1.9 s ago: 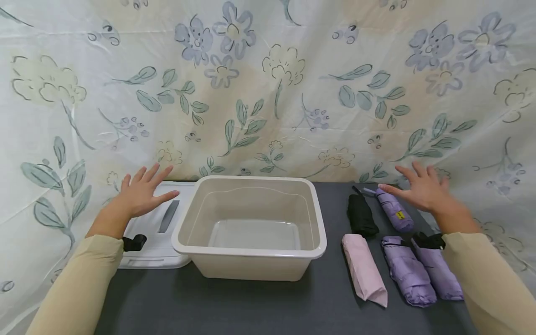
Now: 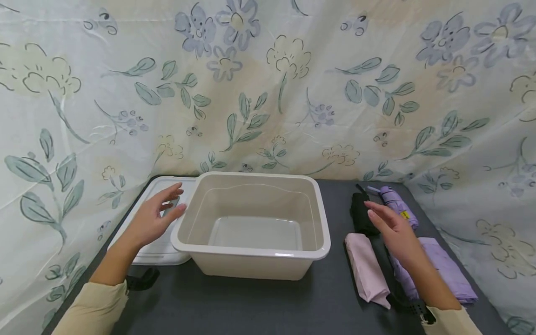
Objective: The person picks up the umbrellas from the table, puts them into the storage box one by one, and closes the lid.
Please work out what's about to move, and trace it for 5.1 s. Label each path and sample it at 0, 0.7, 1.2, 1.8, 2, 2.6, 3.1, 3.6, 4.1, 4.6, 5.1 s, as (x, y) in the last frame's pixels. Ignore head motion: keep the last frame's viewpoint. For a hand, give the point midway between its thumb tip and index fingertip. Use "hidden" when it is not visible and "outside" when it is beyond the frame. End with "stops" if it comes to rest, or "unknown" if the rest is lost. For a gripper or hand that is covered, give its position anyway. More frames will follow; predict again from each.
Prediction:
pink folded umbrella: (367, 269) (367, 269) (367, 269) (366, 261) (366, 261) (366, 261) (365, 260) (364, 259) (357, 252) (353, 237) (351, 219)
left hand: (185, 195) (189, 193) (192, 193) stops
right hand: (371, 208) (366, 239) (366, 251) (363, 250) (363, 250) (361, 250) (357, 251) (355, 251) (351, 242) (348, 225) (347, 203)

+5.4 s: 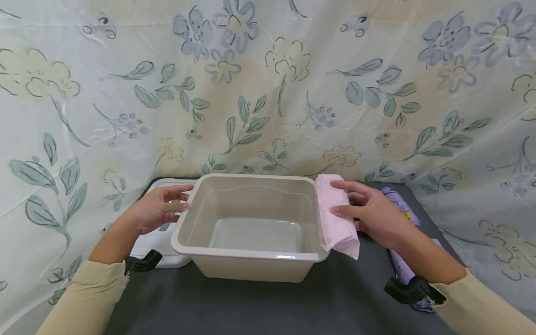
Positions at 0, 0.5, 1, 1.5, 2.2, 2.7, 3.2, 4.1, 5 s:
pink folded umbrella: (337, 215) (308, 200) (278, 193) (255, 201) (238, 217) (230, 227) (226, 234) (225, 233) (220, 232)
right hand: (333, 196) (306, 182) (275, 177) (250, 187) (231, 206) (223, 219) (221, 229) (222, 230) (219, 227)

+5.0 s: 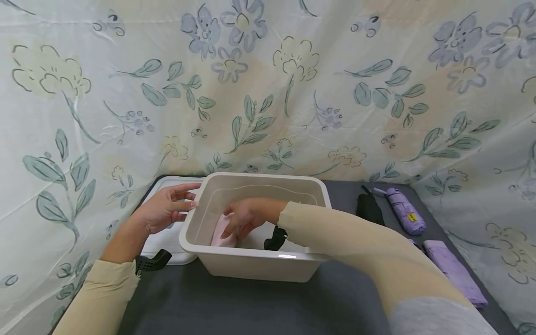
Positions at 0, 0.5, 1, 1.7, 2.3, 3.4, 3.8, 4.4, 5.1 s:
right hand: (223, 227) (236, 217) (260, 200) (313, 199) (373, 214) (419, 250) (423, 257) (422, 259) (411, 257)

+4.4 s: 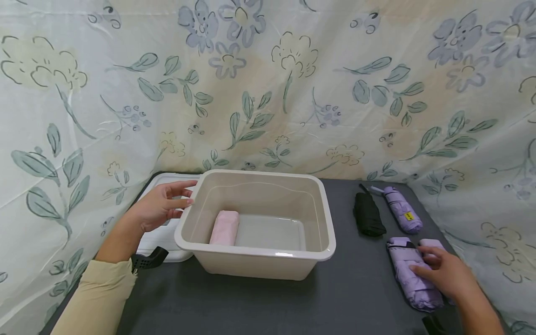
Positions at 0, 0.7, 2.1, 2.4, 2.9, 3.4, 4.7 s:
purple folded umbrella with black strap: (414, 274) (414, 271) (406, 267) (405, 268) (400, 263) (398, 262) (383, 235)
right hand: (418, 258) (408, 256) (396, 260) (396, 259) (393, 259) (389, 254) (382, 229)

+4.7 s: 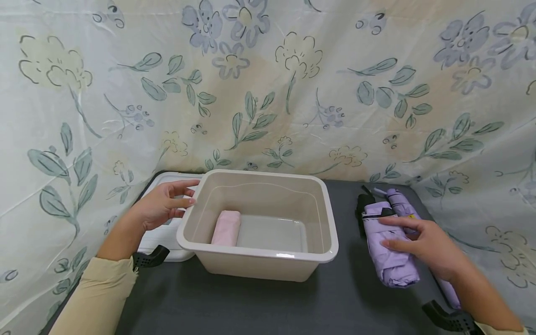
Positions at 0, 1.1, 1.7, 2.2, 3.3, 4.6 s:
purple folded umbrella with black strap: (389, 245) (362, 212) (328, 204) (302, 207) (259, 220) (226, 224)
right hand: (385, 232) (359, 196) (325, 189) (298, 193) (251, 211) (223, 220)

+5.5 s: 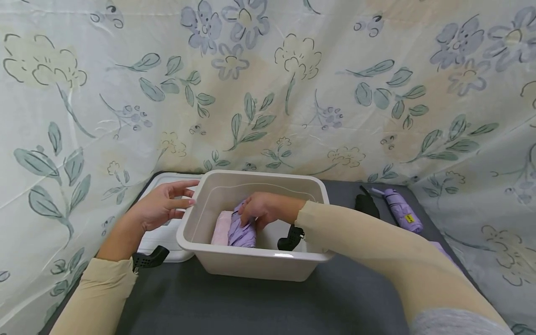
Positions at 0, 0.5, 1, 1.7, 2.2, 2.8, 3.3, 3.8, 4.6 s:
right hand: (240, 223) (243, 223) (239, 222) (238, 224) (240, 225) (240, 221) (249, 206) (271, 190) (334, 181)

